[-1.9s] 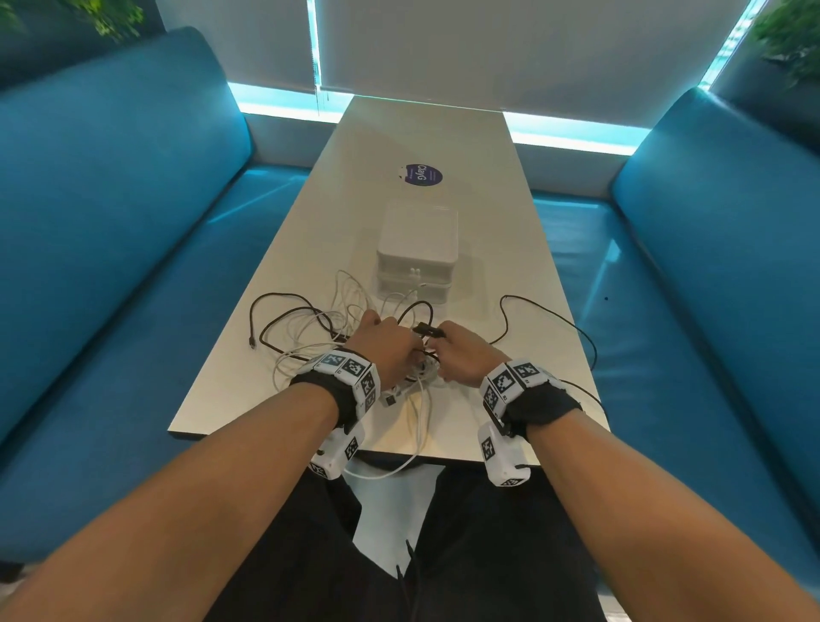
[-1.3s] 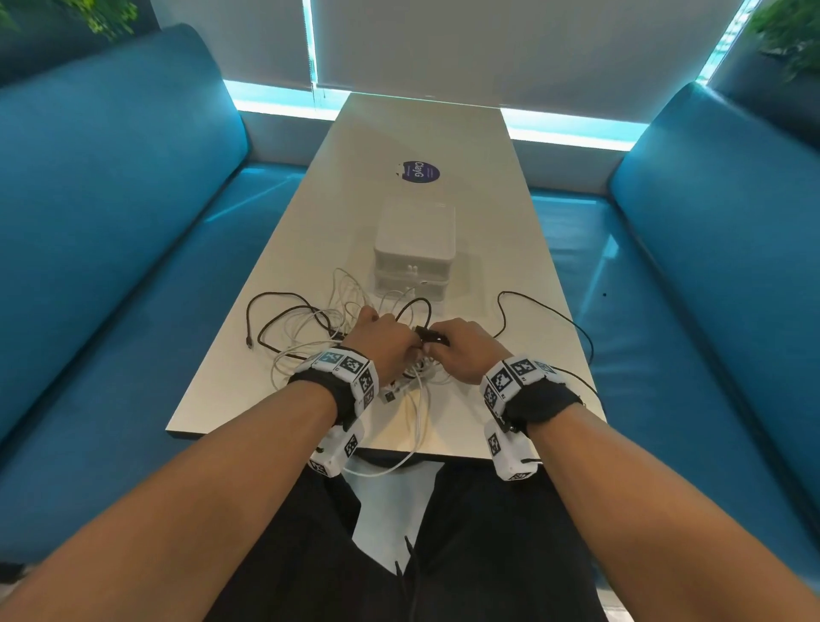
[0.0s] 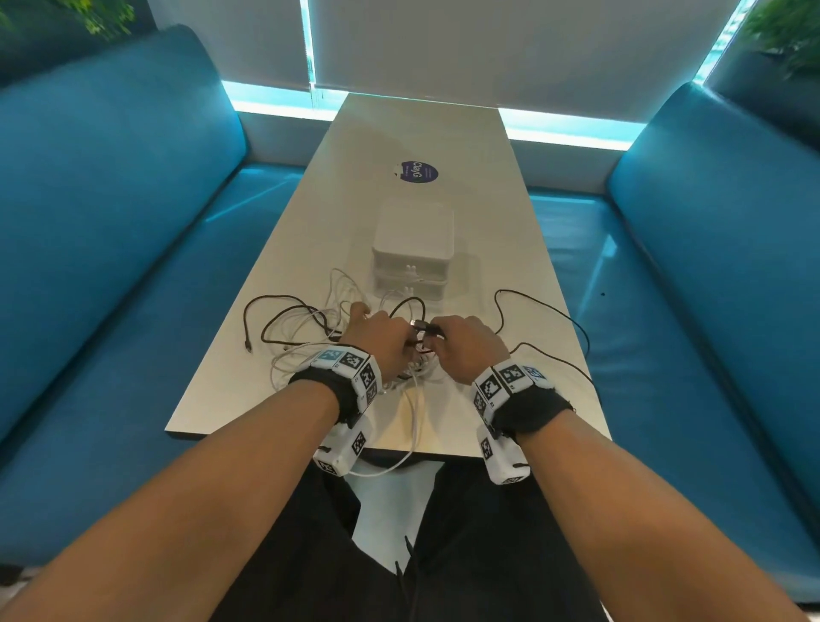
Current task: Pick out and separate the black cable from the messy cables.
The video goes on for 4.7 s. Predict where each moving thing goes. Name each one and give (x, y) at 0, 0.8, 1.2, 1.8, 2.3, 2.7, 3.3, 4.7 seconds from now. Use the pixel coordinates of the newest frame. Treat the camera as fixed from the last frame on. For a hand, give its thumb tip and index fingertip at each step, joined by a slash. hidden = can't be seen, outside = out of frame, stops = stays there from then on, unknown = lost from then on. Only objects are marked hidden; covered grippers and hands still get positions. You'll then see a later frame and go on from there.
black cable: (429, 330) (438, 323) (460, 325) (457, 324) (437, 329) (433, 335) (442, 331) (451, 329)
tangle of white and black cables: (341, 336) (392, 353) (384, 347) (344, 338) (340, 339) (336, 337) stops
left hand: (411, 344)/(407, 355) (388, 343)/(399, 334) (368, 329)/(394, 320) (422, 336)/(413, 348) (414, 340)/(405, 355) (413, 336)/(406, 355) (406, 349)/(398, 359) (402, 344)/(386, 362)
right hand: (429, 336)/(429, 338) (439, 331)/(439, 338) (463, 329)/(466, 339) (456, 331)/(458, 335) (436, 334)/(438, 323) (427, 342)/(429, 339) (438, 338)/(440, 328) (454, 335)/(454, 342)

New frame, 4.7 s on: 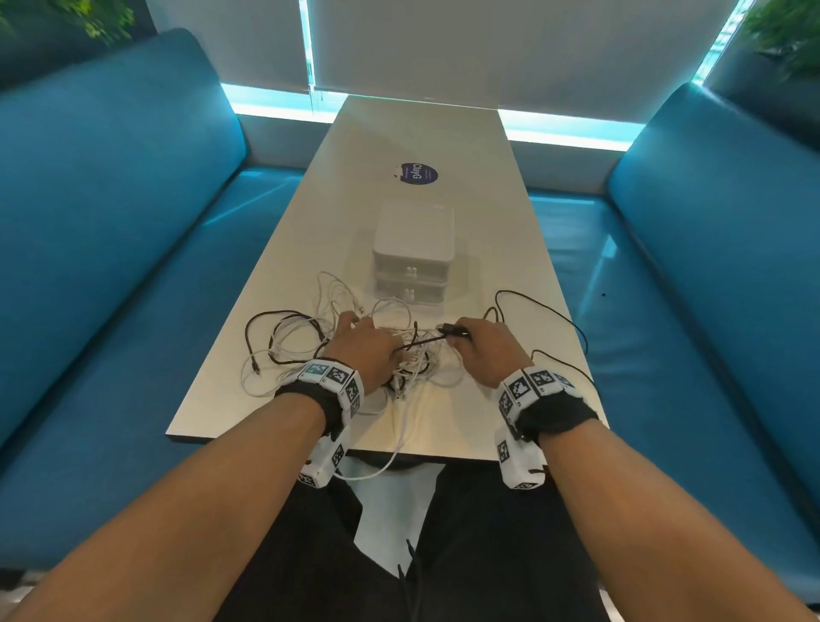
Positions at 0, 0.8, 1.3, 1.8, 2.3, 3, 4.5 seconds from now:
black cable: (452, 331) (432, 343) (448, 325) (442, 334) (481, 315) (509, 329) (512, 333)
tangle of white and black cables: (333, 339) (332, 340) (330, 339) (329, 340) (328, 340) (330, 339) (386, 363)
left hand: (403, 347)/(387, 364) (406, 351)/(393, 363) (392, 350)/(384, 362) (400, 346)/(387, 361) (400, 350)/(392, 362) (399, 348)/(387, 359) (400, 346)/(401, 335)
right hand: (455, 337)/(455, 344) (422, 353)/(421, 356) (442, 330)/(446, 318) (439, 342)/(441, 346) (420, 344)/(419, 331) (449, 331)/(449, 316) (426, 340)/(425, 346)

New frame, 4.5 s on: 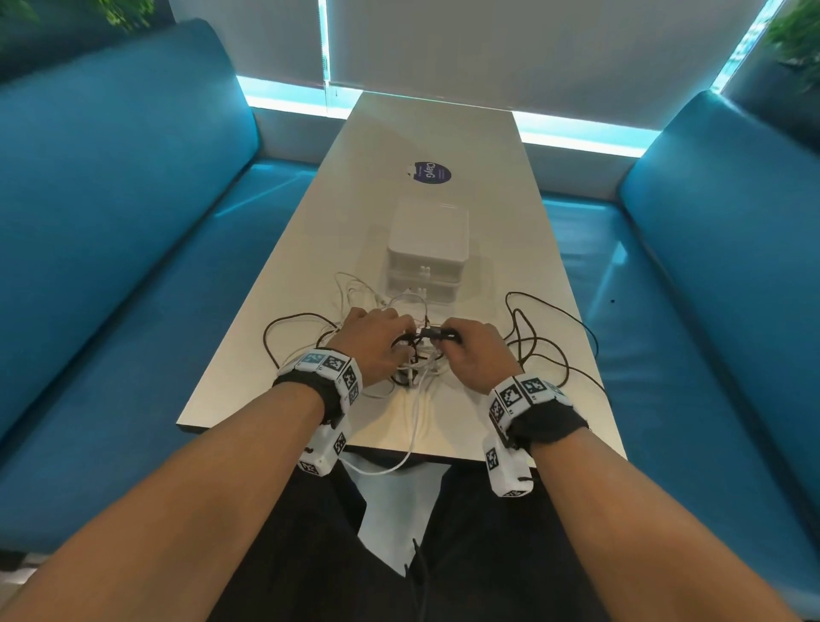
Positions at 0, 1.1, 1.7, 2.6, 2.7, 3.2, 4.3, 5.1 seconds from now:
left hand: (412, 345)/(413, 334) (412, 332)/(406, 328) (402, 316)/(406, 316) (402, 325)/(399, 316) (402, 333)/(396, 319) (411, 323)/(388, 317) (418, 306)/(418, 307) (374, 317)/(395, 309)
right hand: (439, 340)/(437, 345) (440, 334)/(456, 353) (449, 331)/(466, 354) (448, 335)/(462, 356) (446, 335)/(461, 356) (457, 328)/(472, 353) (457, 335)/(472, 355) (448, 339)/(465, 360)

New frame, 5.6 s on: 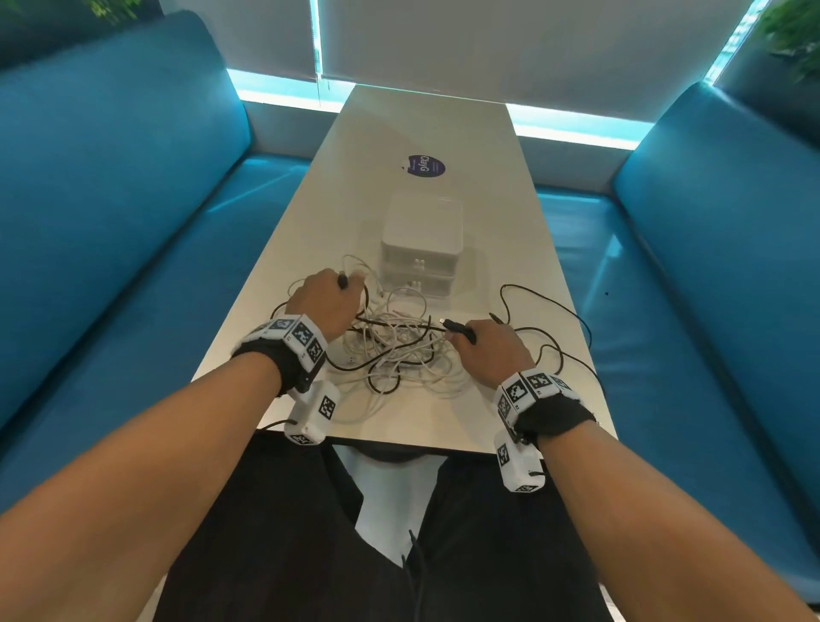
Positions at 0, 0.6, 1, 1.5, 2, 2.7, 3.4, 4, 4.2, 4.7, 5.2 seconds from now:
black cable: (530, 331) (532, 331) (493, 322) (550, 330) (543, 343) (534, 335) (528, 338) stops
tangle of white and black cables: (382, 346) (363, 341) (361, 338) (364, 338) (362, 340) (364, 338) (386, 355) (387, 356) (387, 355) stops
left hand: (364, 273)/(344, 300) (441, 333)/(438, 324) (411, 328)/(406, 327) (420, 328)/(407, 326) (420, 333)/(414, 329) (423, 341)/(413, 322) (383, 316)/(397, 315) (388, 304)/(388, 310) (378, 299)/(379, 303) (378, 314)/(388, 304) (377, 316)/(367, 312)
right hand: (450, 331)/(466, 351) (458, 332)/(466, 345) (494, 324)/(501, 334) (474, 325)/(487, 342) (445, 334)/(445, 338) (432, 336)/(427, 320) (431, 337)/(435, 342) (429, 342)/(439, 346) (429, 339)/(438, 345) (430, 342)/(440, 344) (437, 338)/(447, 342)

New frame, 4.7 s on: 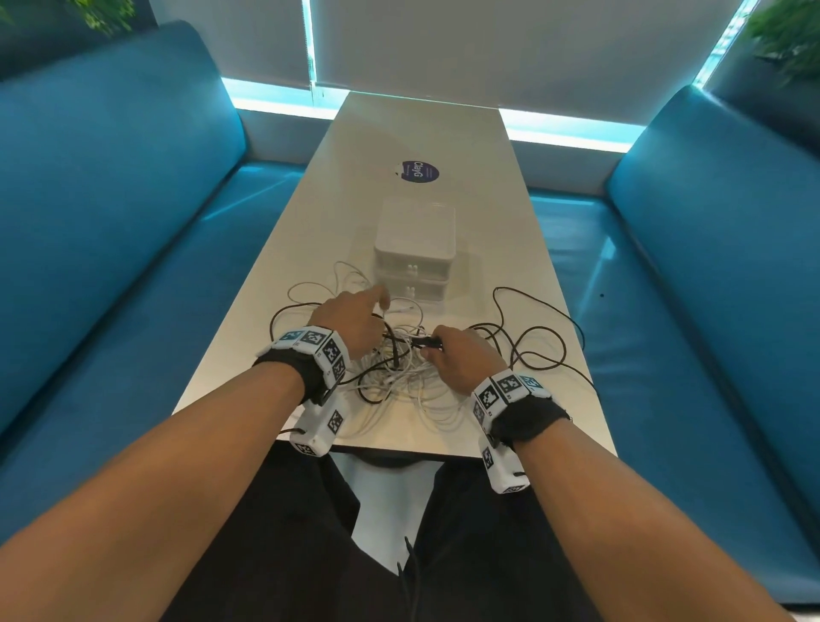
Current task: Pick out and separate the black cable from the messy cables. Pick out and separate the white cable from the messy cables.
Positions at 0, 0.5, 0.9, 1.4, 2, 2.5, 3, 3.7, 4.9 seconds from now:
black cable: (520, 341) (520, 339) (519, 340) (527, 336) (514, 332) (522, 331) (543, 340) (551, 342) (551, 346)
tangle of white and black cables: (382, 362) (384, 356) (378, 355) (369, 345) (365, 342) (355, 342) (356, 342) (381, 344) (335, 330)
left hand: (371, 321)/(381, 310) (370, 322)/(360, 319) (349, 299)/(338, 311) (424, 354)/(414, 330) (373, 345)/(376, 305) (372, 353)/(402, 346) (393, 354)/(390, 348) (391, 303)/(384, 310) (436, 290)/(429, 291)
right hand: (423, 347)/(434, 349) (430, 344)/(441, 347) (431, 346)/(441, 350) (451, 344)/(461, 343) (538, 348)/(540, 345) (469, 348)/(461, 337) (495, 340)/(501, 332) (461, 332)/(460, 335) (460, 301)/(447, 318)

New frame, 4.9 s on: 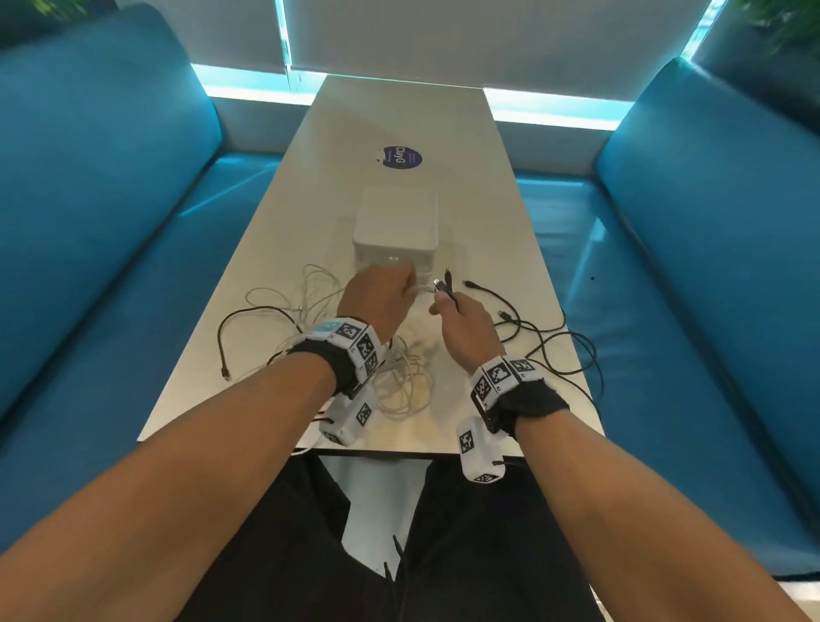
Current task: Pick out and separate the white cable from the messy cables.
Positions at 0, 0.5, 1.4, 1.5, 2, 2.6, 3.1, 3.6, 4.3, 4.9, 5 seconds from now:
left hand: (417, 283)/(410, 284) (417, 333)/(425, 340) (400, 346)/(392, 348) (399, 333)/(388, 339) (423, 319)/(415, 324) (399, 312)/(390, 320) (403, 309)/(397, 316) (404, 325)/(409, 329) (410, 333)/(409, 337) stops
right hand: (443, 293)/(430, 312) (438, 308)/(436, 324) (398, 331)/(405, 338) (428, 333)/(435, 333) (431, 311)/(426, 313) (454, 315)/(463, 316) (448, 314)/(450, 317) (469, 310)/(472, 310) (466, 330)/(466, 333) (432, 334)/(433, 336) (456, 332)/(456, 331)

